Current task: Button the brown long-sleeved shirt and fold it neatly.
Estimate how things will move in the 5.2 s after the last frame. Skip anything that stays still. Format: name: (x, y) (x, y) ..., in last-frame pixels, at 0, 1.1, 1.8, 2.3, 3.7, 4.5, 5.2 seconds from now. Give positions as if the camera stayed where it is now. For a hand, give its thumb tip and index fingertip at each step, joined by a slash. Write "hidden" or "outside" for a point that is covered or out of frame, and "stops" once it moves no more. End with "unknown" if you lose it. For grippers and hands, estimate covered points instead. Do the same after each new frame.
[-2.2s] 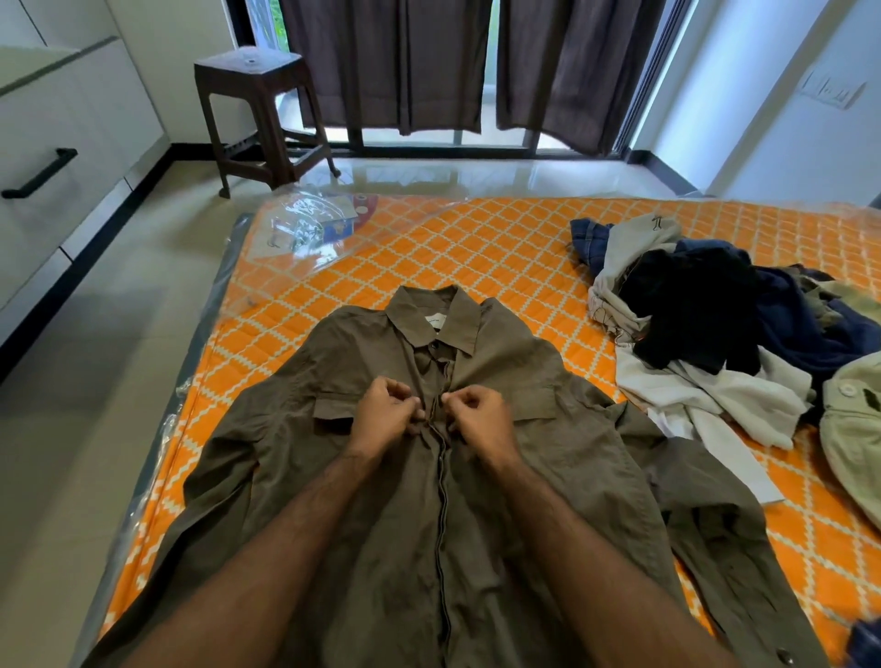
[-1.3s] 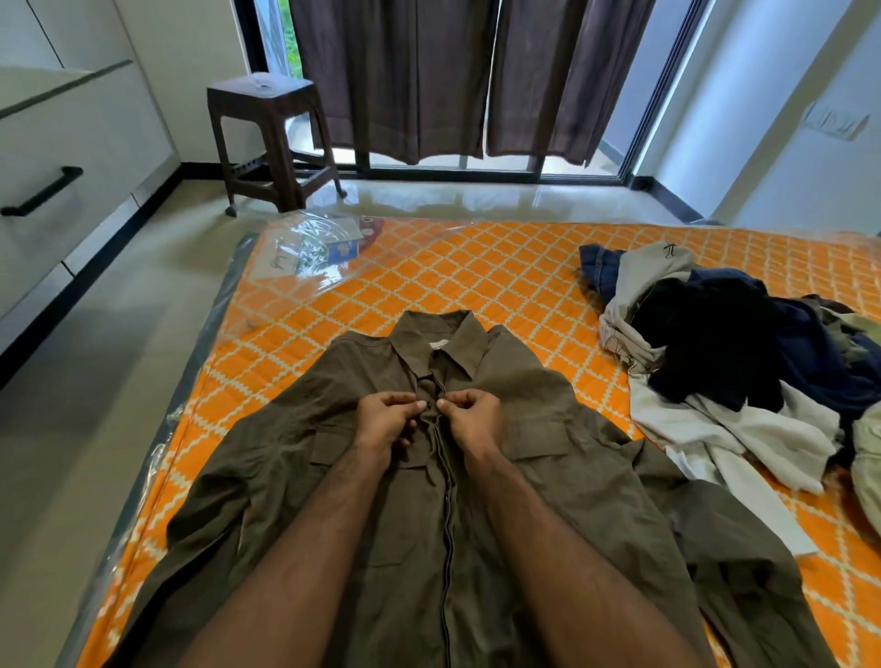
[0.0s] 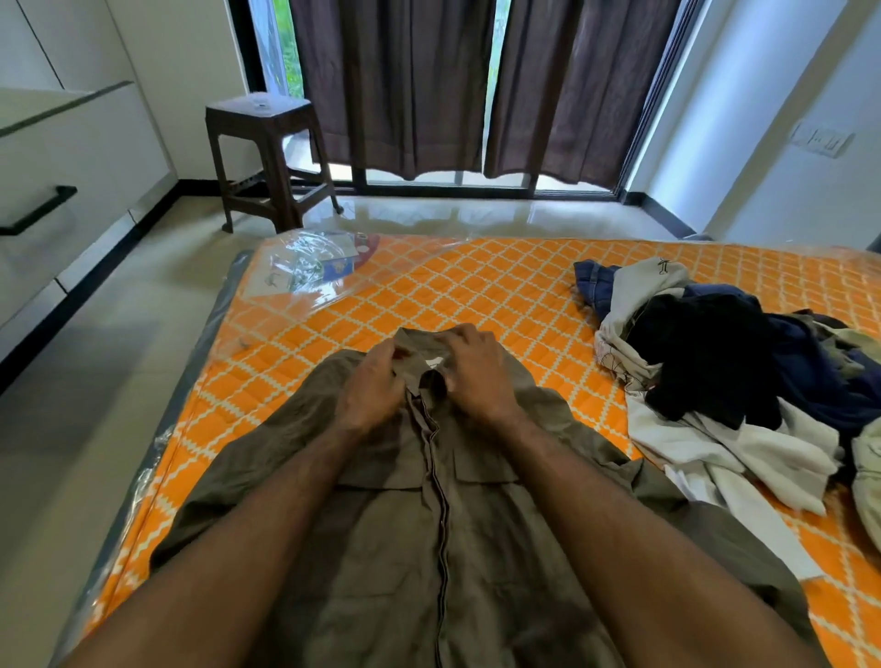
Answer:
brown long-sleeved shirt: (438, 516) (442, 502) (441, 509) (441, 507) outside hidden hidden
left hand: (398, 376)/(404, 355) (437, 347)/(434, 344) (434, 366)/(442, 363) (434, 368)/(440, 360) (408, 262)/(454, 262) (756, 1)/outside unknown
right hand: (445, 369)/(440, 341) (452, 382)/(441, 377) (454, 373)/(451, 364) (454, 382)/(457, 379) (608, 303)/(585, 279) unknown

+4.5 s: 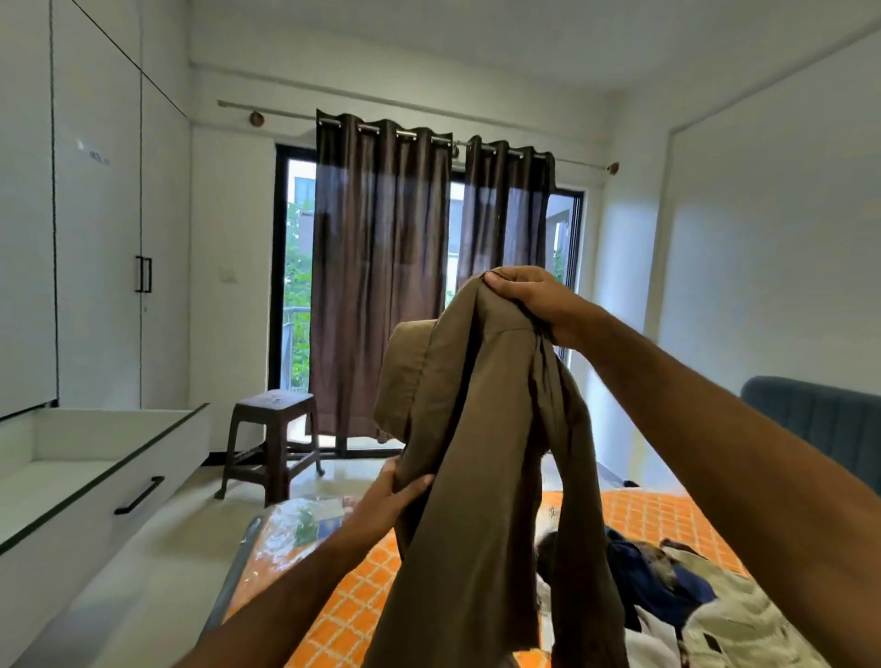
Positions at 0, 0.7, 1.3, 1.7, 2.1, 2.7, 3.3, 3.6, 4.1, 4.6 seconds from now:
brown long-sleeved shirt: (475, 510) (436, 496) (420, 488) (444, 483) (459, 521) (432, 630) outside outside outside outside
left hand: (434, 478)/(420, 458) (375, 338)/(374, 350) (298, 311)/(297, 316) (334, 259)/(319, 270) (345, 314)/(319, 297) (262, 445)/(313, 398) (302, 554)/(320, 530) (313, 552)/(319, 540) (310, 666)/(304, 641) outside
right hand: (487, 280)/(478, 292) (563, 300)/(555, 299) (580, 317)/(555, 309) (599, 272)/(597, 289) (615, 283)/(621, 300) (604, 387)/(601, 397) (511, 519)/(499, 511) (487, 538)/(482, 531) (464, 640)/(472, 614) outside

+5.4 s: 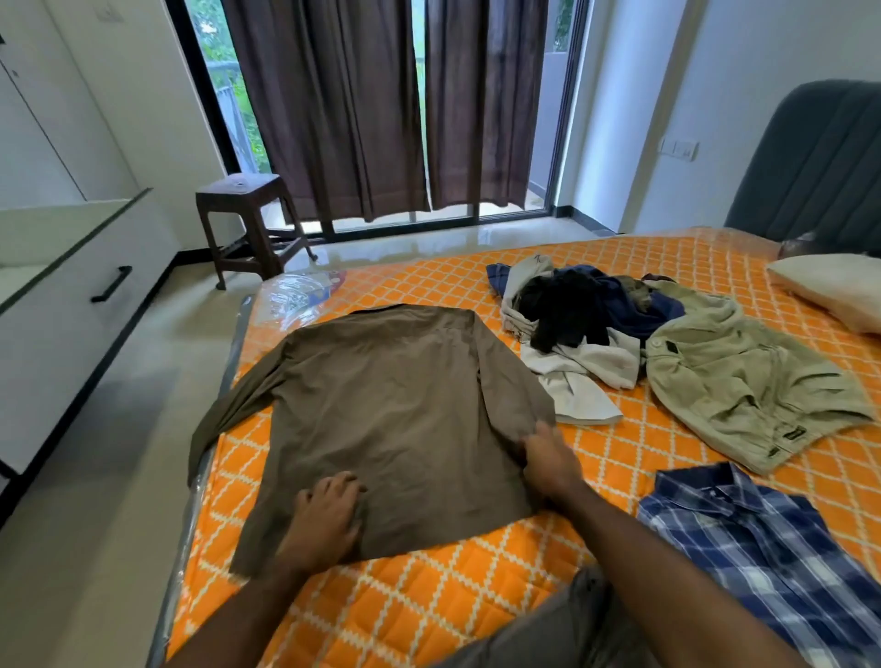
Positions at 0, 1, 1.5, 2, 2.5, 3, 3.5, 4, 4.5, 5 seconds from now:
brown long-sleeved shirt: (392, 420) (404, 424) (403, 408) (389, 412) (385, 415) (381, 420) (393, 428) (397, 429) (392, 428) (377, 436)
left hand: (359, 525)/(358, 501) (432, 532)/(431, 521) (377, 443)/(389, 432) (389, 486)/(394, 469) (398, 512)/(386, 512) (372, 574)/(370, 556) (267, 576)/(272, 549) (267, 551)/(260, 543) (271, 524)/(247, 527) (266, 422)/(265, 404)
right hand: (531, 461)/(527, 457) (539, 485)/(559, 500) (486, 511)/(480, 500) (424, 544)/(429, 537) (437, 543)/(446, 515) (515, 510)/(499, 481) (541, 512)/(524, 486) (454, 527)/(449, 511) (322, 542)/(325, 527) (220, 578)/(240, 529)

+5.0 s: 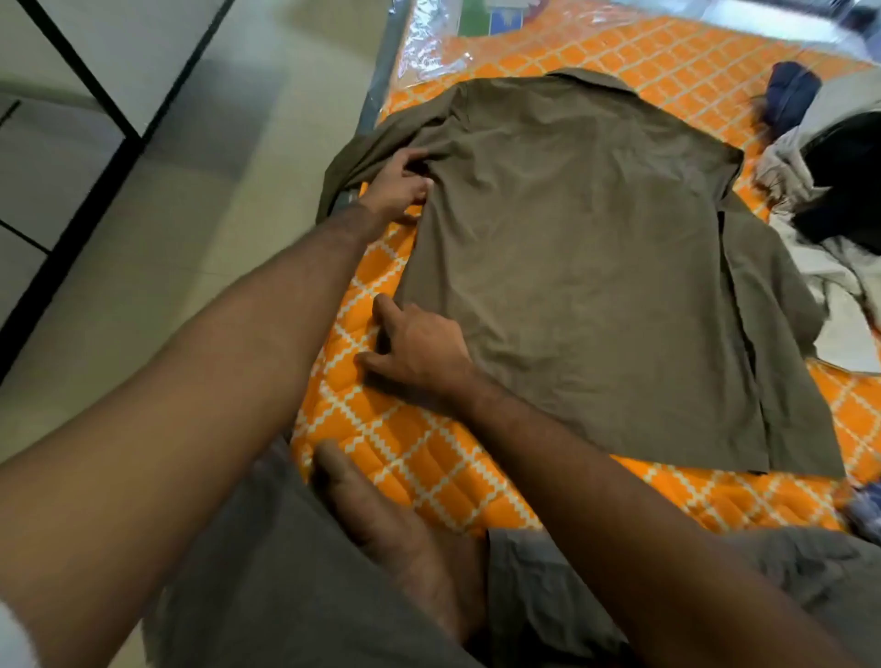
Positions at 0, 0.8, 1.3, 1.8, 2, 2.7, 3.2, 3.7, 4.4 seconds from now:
brown long-sleeved shirt: (571, 269) (571, 260) (567, 259) (567, 263) (589, 262) (653, 292) (649, 285) (637, 285) (642, 257)
left hand: (427, 188)/(429, 161) (425, 183)/(409, 147) (415, 176)/(411, 141) (424, 161)/(403, 114) (444, 144)/(433, 82) (597, 217)/(625, 147) (588, 226)/(609, 172) (511, 241)/(518, 201) (499, 141)/(491, 138)
right hand: (360, 354)/(383, 309) (394, 332)/(416, 303) (389, 336)/(403, 339) (399, 342)/(402, 301) (426, 339)/(427, 282) (559, 390)/(581, 315) (555, 394)/(580, 325) (582, 336)/(585, 319) (561, 294)/(554, 277)

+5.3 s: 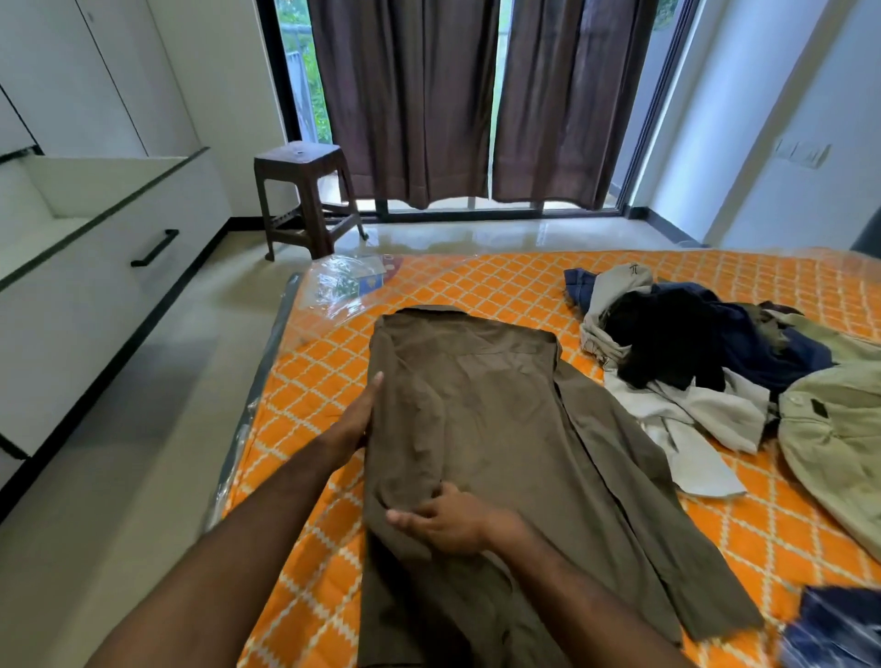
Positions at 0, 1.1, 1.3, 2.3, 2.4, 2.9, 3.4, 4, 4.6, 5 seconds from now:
brown long-sleeved shirt: (489, 455) (485, 465) (475, 466) (484, 482) (483, 476) (482, 480) (487, 484) (484, 480) (492, 491) (530, 461)
left hand: (385, 373)/(408, 395) (405, 346)/(393, 354) (415, 354)/(393, 350) (402, 483)/(429, 490) (402, 502)/(412, 510) (405, 593)/(399, 582) outside (403, 588)/(380, 566) (510, 513)/(503, 489) (579, 419)/(573, 404)
right hand: (386, 508)/(404, 514) (460, 401)/(468, 407) (446, 396)/(465, 407) (433, 486)/(427, 513) (431, 522)/(434, 535) (436, 621)/(442, 612) outside/(404, 651) (454, 606)/(453, 576) (578, 560)/(585, 536) (626, 534)/(637, 510)

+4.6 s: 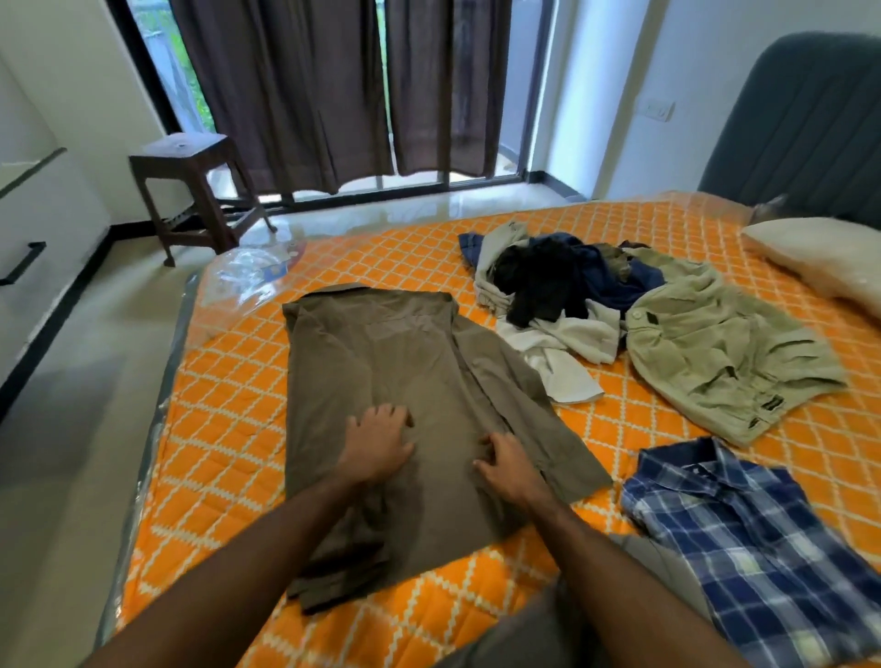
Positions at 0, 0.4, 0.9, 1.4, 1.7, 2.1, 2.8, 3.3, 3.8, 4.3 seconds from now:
brown long-sleeved shirt: (399, 427) (433, 399) (439, 421) (449, 409) (447, 405) (444, 408) (408, 397) (381, 409) (375, 414) (367, 398)
left hand: (414, 441)/(408, 423) (474, 358)/(470, 347) (466, 341)/(462, 318) (480, 334)/(459, 317) (471, 352)/(461, 337) (467, 356)/(467, 325) (431, 331)/(448, 304) (374, 366)/(384, 343) (377, 362)/(376, 349) (381, 332)/(368, 319)
right hand: (475, 466)/(481, 448) (513, 439)/(523, 420) (510, 440)/(515, 436) (518, 443)/(521, 416) (517, 442)/(519, 418) (514, 438)/(521, 421) (447, 457)/(444, 394) (385, 513)/(388, 441) (407, 469)/(397, 454) (394, 323)/(404, 315)

